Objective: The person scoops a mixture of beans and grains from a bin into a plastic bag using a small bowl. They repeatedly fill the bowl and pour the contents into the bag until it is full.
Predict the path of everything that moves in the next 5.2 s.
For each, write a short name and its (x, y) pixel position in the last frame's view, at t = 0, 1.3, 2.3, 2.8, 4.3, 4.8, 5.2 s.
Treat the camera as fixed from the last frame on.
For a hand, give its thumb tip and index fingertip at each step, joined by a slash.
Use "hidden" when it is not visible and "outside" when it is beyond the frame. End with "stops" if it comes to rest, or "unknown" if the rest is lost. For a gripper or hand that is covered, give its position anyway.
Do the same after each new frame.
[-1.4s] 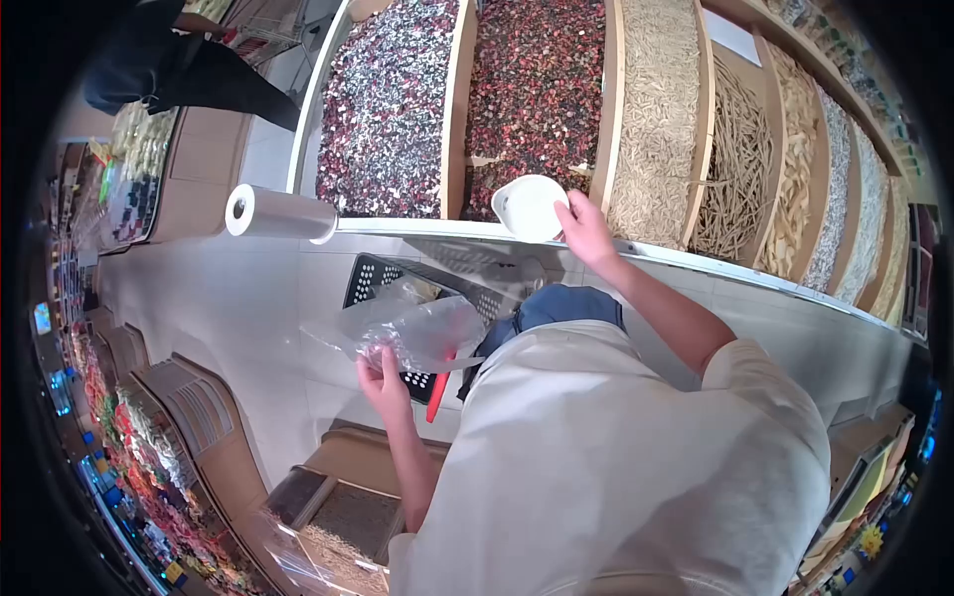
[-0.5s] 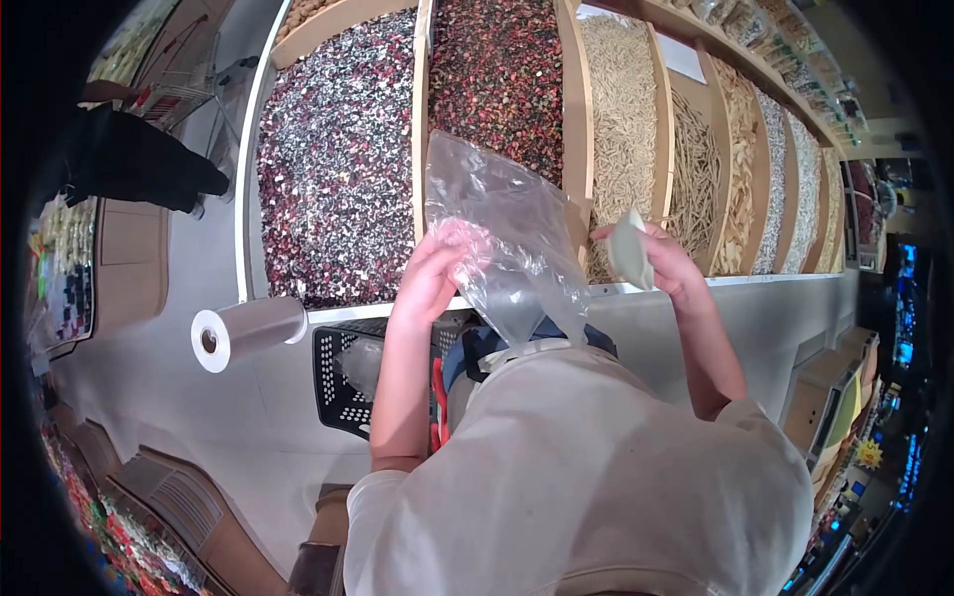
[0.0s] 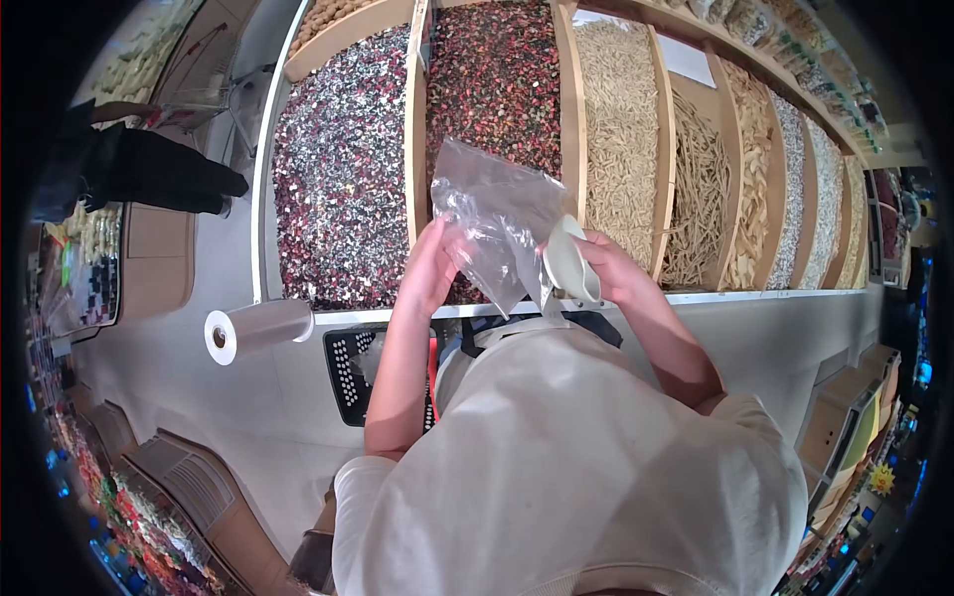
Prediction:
small white scoop bowl: (569, 261) (640, 260) (579, 290) (540, 276) (356, 208) (364, 199) (352, 179)
clear plastic bag: (499, 221) (525, 268) (509, 281) (486, 266) (484, 241) stops
left hand: (444, 224)/(458, 218) (494, 270)/(497, 281) (487, 287)/(500, 321) (483, 289)/(493, 317) (475, 254)/(478, 256) (468, 256)/(474, 268) (442, 248)/(455, 269)
right hand: (566, 239)/(546, 248) (631, 231)/(608, 239) (551, 254)/(529, 269) (528, 253)/(521, 255) (356, 202)/(346, 209) (363, 181)/(354, 188) (359, 164)/(355, 167)

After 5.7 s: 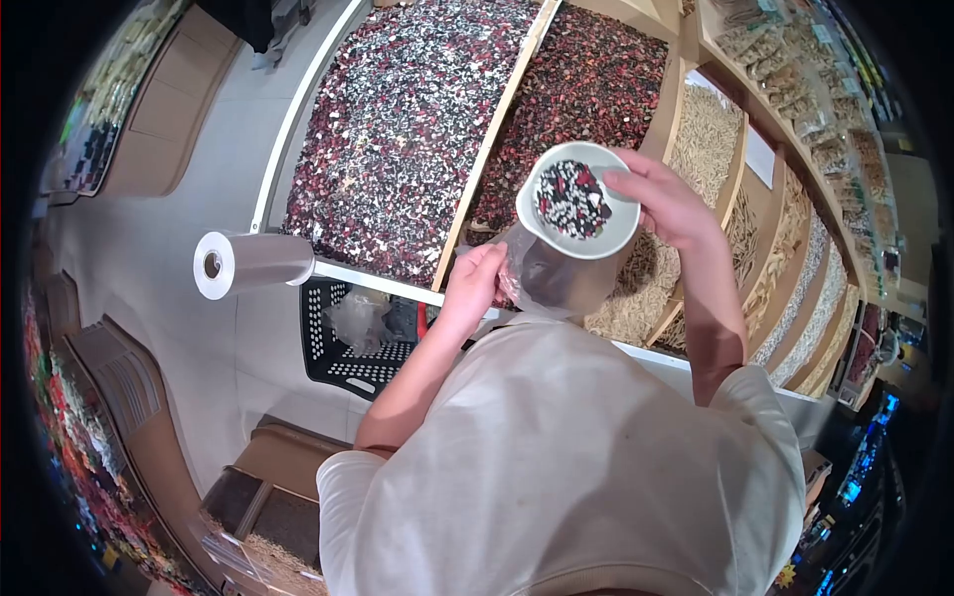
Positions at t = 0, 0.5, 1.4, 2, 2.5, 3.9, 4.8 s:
small white scoop bowl: (578, 200) (577, 268) (563, 274) (371, 225) (329, 178) (356, 173) (376, 187)
clear plastic bag: (559, 276) (555, 272) (522, 305) (554, 278) (542, 276) (527, 269) (529, 271)
left hand: (500, 243)/(505, 270) (516, 259)/(520, 286) (481, 242)/(480, 226) (329, 222)/(345, 210) (307, 178)/(305, 169) (347, 174)/(342, 165) (349, 193)/(360, 189)
right hand: (608, 176)/(583, 161) (596, 260)/(594, 249) (575, 242)/(570, 231) (604, 247)/(607, 241) (605, 250)/(606, 246) (572, 244)/(576, 244) (574, 242)/(575, 249)

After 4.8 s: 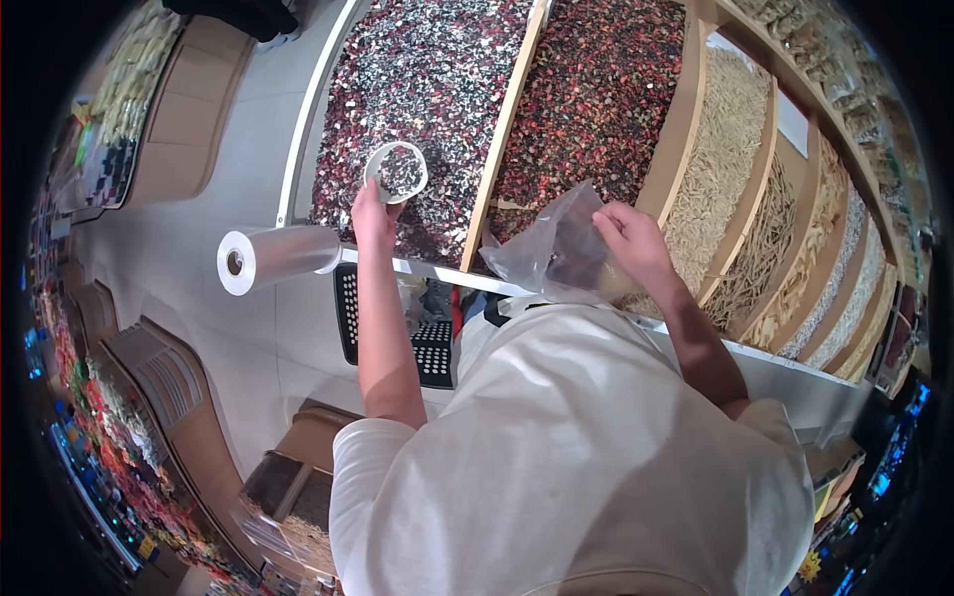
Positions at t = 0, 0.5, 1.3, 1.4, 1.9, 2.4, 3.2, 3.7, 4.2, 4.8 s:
small white scoop bowl: (396, 171) (493, 205) (577, 239) (575, 236) (573, 241) (568, 250) (366, 210) (386, 214) (399, 215) (420, 204)
clear plastic bag: (555, 249) (568, 249) (600, 265) (600, 265) (592, 264) (587, 267) (544, 252) (543, 253) (545, 253) (553, 253)
left hand: (369, 180)/(381, 175) (449, 195)/(470, 188) (561, 237)/(564, 210) (558, 239)/(561, 213) (553, 258)/(568, 223) (545, 271)/(567, 242) (363, 218)/(343, 210) (384, 222)/(369, 211) (387, 221)/(389, 214) (394, 214)/(404, 205)

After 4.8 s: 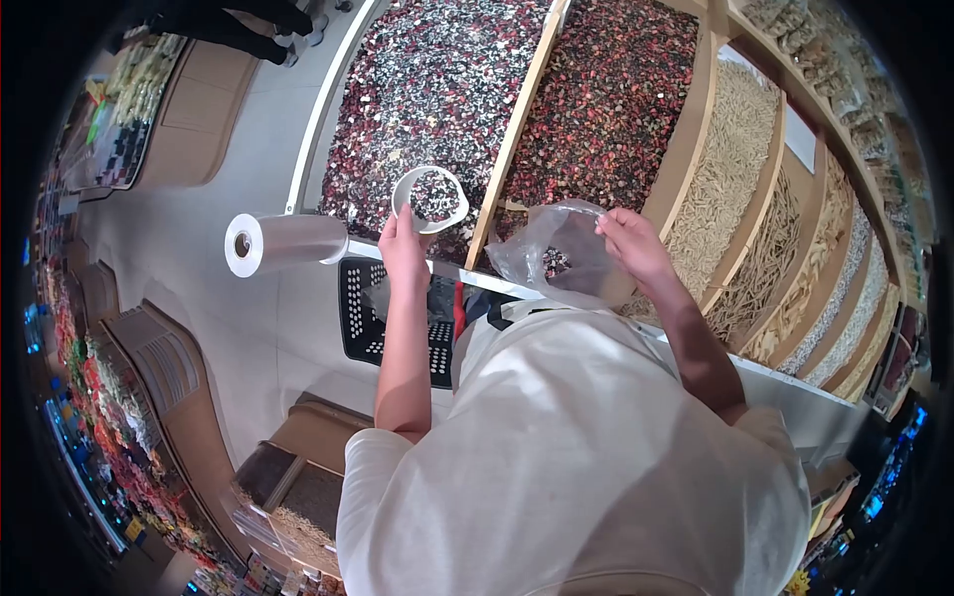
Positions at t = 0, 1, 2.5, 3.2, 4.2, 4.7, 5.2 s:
small white scoop bowl: (429, 200) (579, 239) (404, 181) (410, 207) (427, 202) (497, 224) (572, 250)
clear plastic bag: (558, 253) (599, 272) (559, 261) (556, 256) (556, 259) (569, 259) (589, 286)
left hand: (403, 208)/(413, 200) (564, 239)/(562, 207) (369, 191)/(381, 179) (401, 211)/(390, 199) (402, 210)/(413, 205) (463, 221)/(473, 212) (558, 251)/(553, 222)

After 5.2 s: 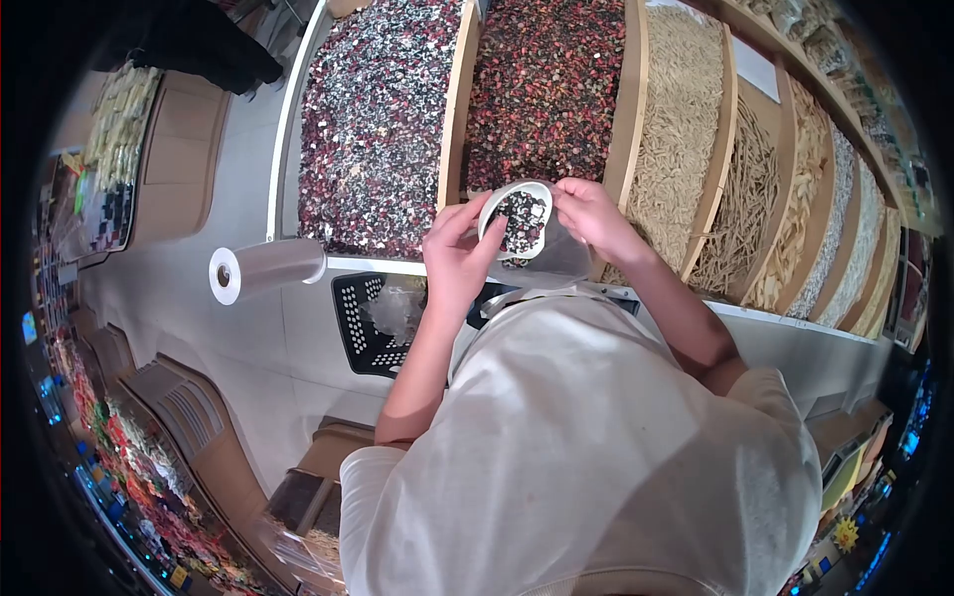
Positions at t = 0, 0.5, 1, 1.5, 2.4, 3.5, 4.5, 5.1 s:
small white scoop bowl: (516, 221) (515, 218) (514, 225) (353, 202) (384, 218) (404, 219) (457, 212) (522, 232)
clear plastic bag: (549, 255) (543, 249) (542, 254) (517, 243) (511, 245) (511, 243) (531, 240) (543, 252)
left hand: (501, 224)/(492, 197) (504, 239)/(497, 204) (503, 250)/(504, 214) (337, 217)/(329, 204) (385, 229)/(366, 220) (385, 226)/(390, 224) (422, 209)/(433, 197) (515, 235)/(503, 211)

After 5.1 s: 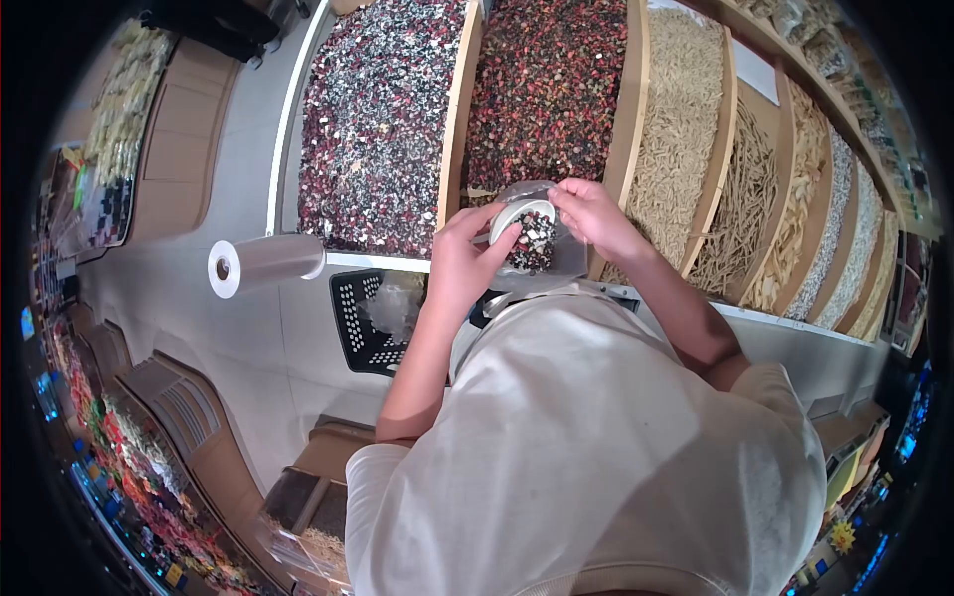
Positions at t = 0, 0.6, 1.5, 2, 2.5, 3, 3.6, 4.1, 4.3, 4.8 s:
small white scoop bowl: (523, 228) (513, 225) (514, 246) (518, 243) (383, 220) (378, 226) (364, 224) (367, 221) (372, 222) (380, 227)
clear plastic bag: (544, 249) (539, 247) (531, 247) (542, 251) (529, 247) (522, 252) (532, 255) (534, 247) stops
left hand: (517, 230)/(505, 207) (515, 237)/(503, 212) (505, 274)/(508, 236) (511, 249)/(494, 221) (361, 238)/(359, 225) (362, 239)/(355, 232) (360, 229)/(339, 225) (375, 230)/(354, 225) (373, 229)/(358, 224) (377, 223)/(366, 221)
right hand: (552, 191)/(555, 207) (551, 192)/(551, 209) (549, 197)/(550, 212) (556, 202)/(556, 217) (565, 200)/(566, 215) (568, 200)/(566, 213) (575, 213)/(573, 227) (574, 202)/(573, 217) (572, 199)/(571, 212) (571, 194)/(569, 206)

